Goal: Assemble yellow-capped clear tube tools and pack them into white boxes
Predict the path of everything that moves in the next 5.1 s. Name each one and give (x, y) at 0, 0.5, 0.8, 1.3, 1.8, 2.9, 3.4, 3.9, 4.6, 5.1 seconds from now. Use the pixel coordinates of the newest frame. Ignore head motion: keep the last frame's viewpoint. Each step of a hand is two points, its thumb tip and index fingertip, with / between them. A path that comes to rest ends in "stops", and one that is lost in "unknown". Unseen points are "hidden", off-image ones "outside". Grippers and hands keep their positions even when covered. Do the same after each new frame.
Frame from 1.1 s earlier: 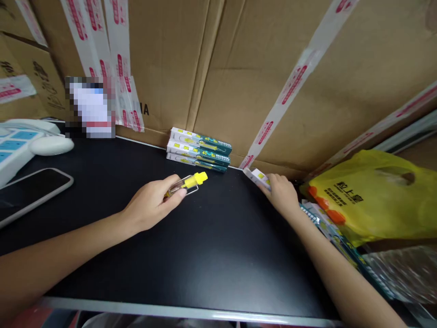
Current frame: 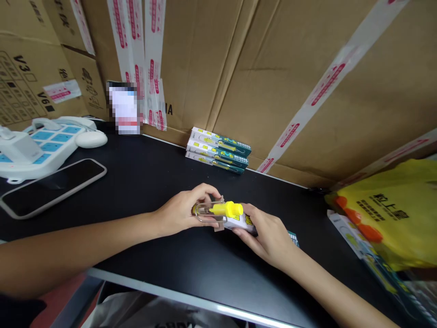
yellow-capped clear tube tool: (216, 210) (214, 207) (209, 202) (197, 210) (214, 209) (221, 184) (215, 214) (217, 214) (216, 215) (226, 206)
white and teal product box: (258, 228) (263, 220) (266, 211) (277, 218) (271, 211) (258, 198) (259, 224) (260, 222) (259, 226) (263, 219)
left hand: (220, 226)/(218, 201) (214, 215)/(209, 211) (210, 209)/(210, 203) (193, 208)/(201, 204) (212, 218)/(204, 211) (205, 181)/(202, 181) (216, 219)/(208, 222) (215, 213)/(211, 213) (217, 211)/(211, 212) (216, 207)/(212, 201)
right hand: (236, 227)/(234, 211) (213, 219)/(216, 201) (229, 212)/(229, 200) (224, 220)/(223, 207) (227, 220)/(224, 201) (237, 199)/(235, 186) (216, 225)/(219, 208) (218, 222)/(221, 207) (216, 223)/(215, 214) (220, 212)/(222, 187)

